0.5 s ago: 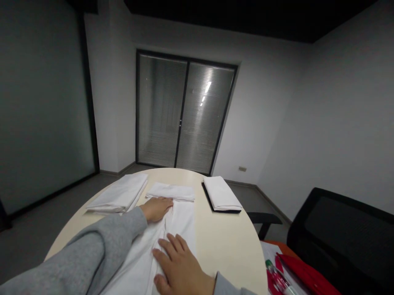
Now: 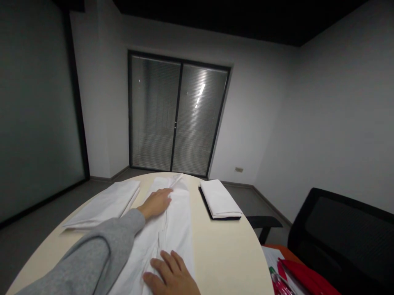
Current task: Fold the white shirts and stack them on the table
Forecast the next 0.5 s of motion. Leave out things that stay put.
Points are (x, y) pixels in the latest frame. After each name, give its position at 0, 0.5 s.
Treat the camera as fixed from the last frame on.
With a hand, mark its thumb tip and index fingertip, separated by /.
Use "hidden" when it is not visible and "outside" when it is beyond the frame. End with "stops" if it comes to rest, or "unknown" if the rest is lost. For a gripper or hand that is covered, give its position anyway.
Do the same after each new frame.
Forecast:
white long-sleeved shirt: (166, 226) (165, 234)
left hand: (168, 198)/(172, 190) (170, 210)/(173, 202)
right hand: (147, 294)/(142, 276) outside/(146, 277)

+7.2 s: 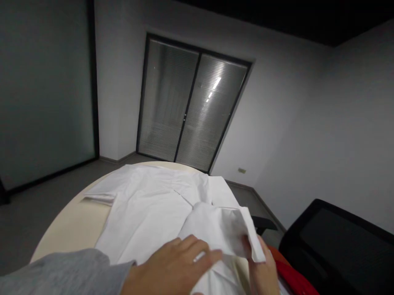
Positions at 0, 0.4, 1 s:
white long-sleeved shirt: (169, 223) (171, 234) (158, 231)
left hand: (199, 294)/(222, 257) (166, 231)/(168, 228) (86, 191)/(85, 191)

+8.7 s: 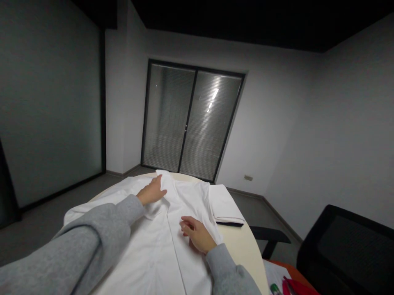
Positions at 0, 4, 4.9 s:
white long-sleeved shirt: (161, 236) (157, 251) (157, 256)
left hand: (166, 191)/(164, 178) (149, 204)/(151, 200) (148, 207)/(149, 206)

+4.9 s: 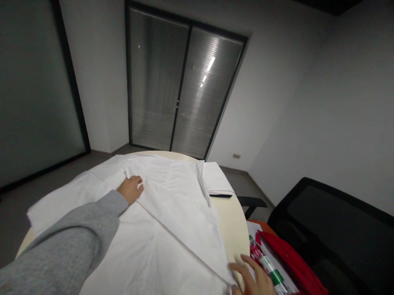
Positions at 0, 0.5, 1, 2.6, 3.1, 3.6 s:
white long-sleeved shirt: (154, 225) (153, 225) (156, 225) (142, 225) (146, 227) (144, 230)
left hand: (141, 184)/(142, 183) (133, 191)/(143, 185) (167, 205)/(171, 193) (53, 197)/(49, 190) (43, 202)/(18, 196) (98, 201)/(116, 188)

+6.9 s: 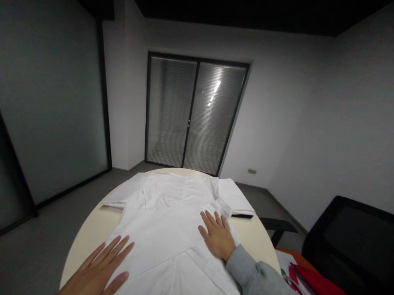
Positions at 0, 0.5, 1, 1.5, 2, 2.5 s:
white long-sleeved shirt: (172, 229) (176, 230) (166, 215) (165, 213) (168, 214) (170, 212)
left hand: (123, 271)/(136, 246) (164, 235)/(167, 227) (218, 205)/(216, 201) (208, 201)/(212, 199) (209, 199)/(212, 192) (212, 201)/(217, 202)
right hand: (200, 227)/(201, 213) (201, 227)/(203, 214) (232, 222)/(230, 218) (234, 219)/(232, 218) (238, 219)/(235, 222) (228, 213)/(228, 215)

